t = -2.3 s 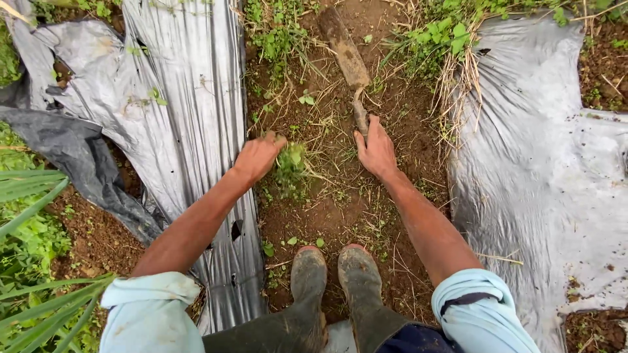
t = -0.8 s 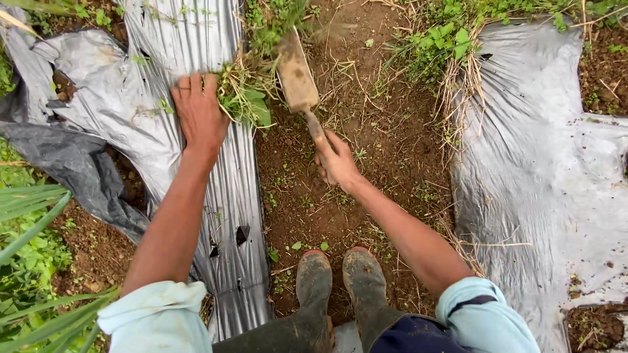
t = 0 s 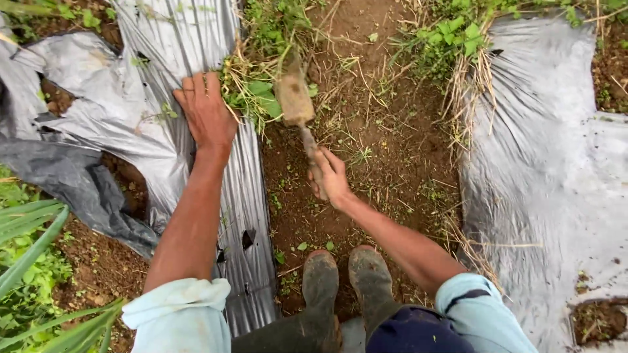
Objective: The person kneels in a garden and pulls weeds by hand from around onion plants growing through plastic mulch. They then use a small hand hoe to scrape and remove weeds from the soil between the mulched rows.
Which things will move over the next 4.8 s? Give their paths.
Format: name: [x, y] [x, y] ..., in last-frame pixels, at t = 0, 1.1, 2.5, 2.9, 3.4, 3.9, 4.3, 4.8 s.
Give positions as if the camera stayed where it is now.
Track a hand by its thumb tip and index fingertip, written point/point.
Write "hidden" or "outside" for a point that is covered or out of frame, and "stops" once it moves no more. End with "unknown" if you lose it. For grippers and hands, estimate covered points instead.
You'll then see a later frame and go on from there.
hand hoe with wooden handle: [299, 116] [316, 76] [312, 136] [296, 114] [312, 37] [338, 97] [345, 65] [345, 54]
left hand: [234, 105]/[223, 90] [234, 111]/[223, 95] [235, 117]/[225, 94] [234, 116]/[223, 96] [241, 120]/[223, 93] [236, 118]/[227, 97] [232, 125]/[224, 99] [223, 101]/[224, 75]
right hand: [322, 161]/[311, 160] [334, 116]/[318, 125] [329, 168]/[321, 177] [315, 145]/[302, 151] [328, 76]/[304, 81] [350, 130]/[341, 137] [357, 108]/[352, 123] [364, 95]/[364, 112]

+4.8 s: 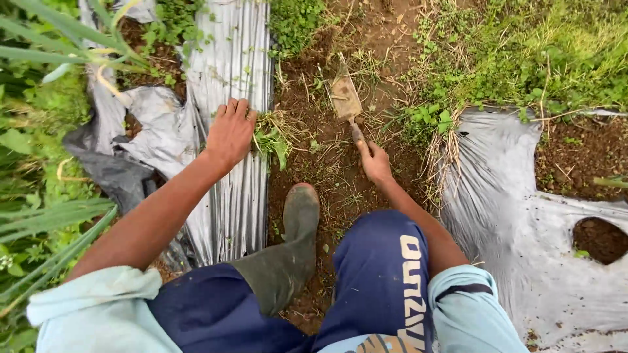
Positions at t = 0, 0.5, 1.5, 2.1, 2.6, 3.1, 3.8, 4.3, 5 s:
hand hoe with wooden handle: [348, 110] [377, 54] [377, 54] [392, 52] [355, 70] [338, 45] [345, 50] [368, 45] [335, 79]
bunch of green weeds: [275, 134] [319, 80] [319, 53] [329, 47] [320, 46] [319, 47] [342, 108] [324, 109] [310, 103]
left hand: [245, 136]/[250, 117] [299, 85]/[303, 64] [293, 39]/[302, 34] [309, 45]/outside [304, 47]/[302, 19] [308, 55]/[305, 16] [326, 110]/[331, 92] [305, 118]/[306, 95] [292, 108]/[287, 89]
right hand: [358, 144]/[357, 157] [374, 71]/[385, 57] [359, 84]/[360, 60] [384, 105]/[388, 102] [364, 118]/[366, 107] [351, 94]/[352, 85] [363, 105]/[362, 97] [368, 103]/[370, 93] [362, 131]/[360, 119]

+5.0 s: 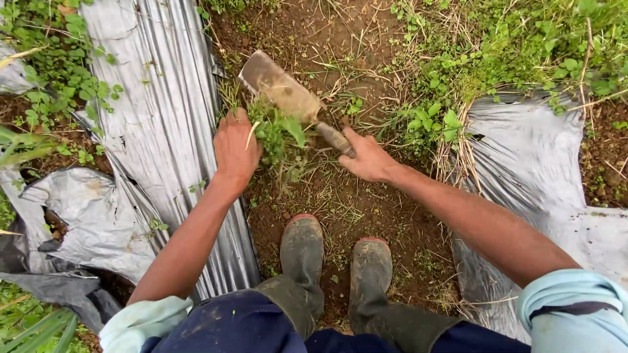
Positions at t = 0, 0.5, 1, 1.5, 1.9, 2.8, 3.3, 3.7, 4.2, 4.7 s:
hand hoe with wooden handle: [299, 106] [367, 83] [359, 97] [305, 82] [275, 39] [254, 50] [285, 53] [276, 28] [293, 2] outside
bunch of green weeds: [278, 134] [294, 159] [287, 163] [280, 122] [244, 47] [206, 7] outside [220, 17] outside outside
left hand: [258, 145]/[244, 126] [276, 165]/[266, 143] [270, 166]/[261, 142] [261, 119]/[265, 96] [226, 83]/[224, 46] [233, 69]/[209, 44] [224, 64]/[214, 43] [231, 67]/[217, 45] [235, 42]/[223, 16] outside
right hand: [345, 163]/[341, 145] [377, 157]/[380, 142] [366, 170]/[368, 157] [336, 149]/[339, 134] [303, 90]/[307, 85] [282, 84]/[274, 84] [299, 107]/[298, 111] [291, 70]/[291, 78] [309, 64]/[316, 57] [319, 57]/[319, 60]

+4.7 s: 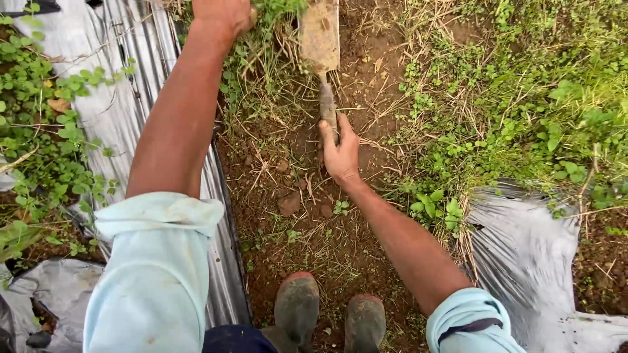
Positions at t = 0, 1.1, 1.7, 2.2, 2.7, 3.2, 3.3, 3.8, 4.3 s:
hand hoe with wooden handle: [322, 54] [316, 54] [293, 55] [277, 71] [262, 69] [290, 65] [328, 63] [342, 59] [365, 77]
bunch of green weeds: [270, 24] [279, 134] [279, 134] [279, 134] [279, 134] [279, 134] [279, 134] [336, 179] [317, 159]
dry pale plant stalks: hidden hidden [119, 19] hidden hidden hidden hidden [248, 126] [292, 93]
right hand: [326, 124]/[325, 121] [328, 144]/[335, 114] [331, 150]/[329, 123] [320, 127]/[324, 118] [309, 132]/[306, 127] [332, 136]/[331, 122] [352, 130]/[353, 119] [358, 119]/[368, 102] [372, 116]/[384, 92]

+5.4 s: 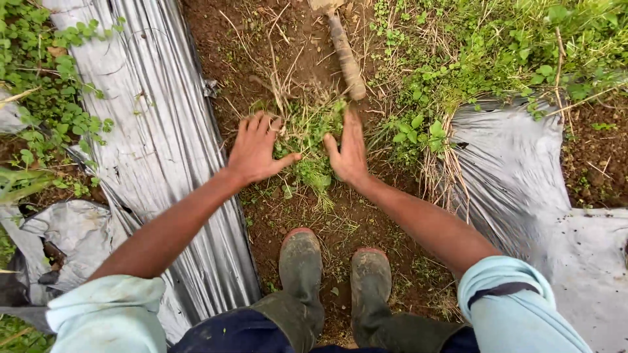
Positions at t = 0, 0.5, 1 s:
bunch of green weeds: [309, 137] [293, 139] [312, 150]
dry pale plant stalks: [278, 83] [256, 85] [275, 102]
left hand: [299, 153]/[281, 120] [261, 130]/[262, 144] [283, 153]/[274, 160]
right hand: [327, 137]/[344, 109] [299, 159]/[318, 136] [335, 70]/[356, 39]

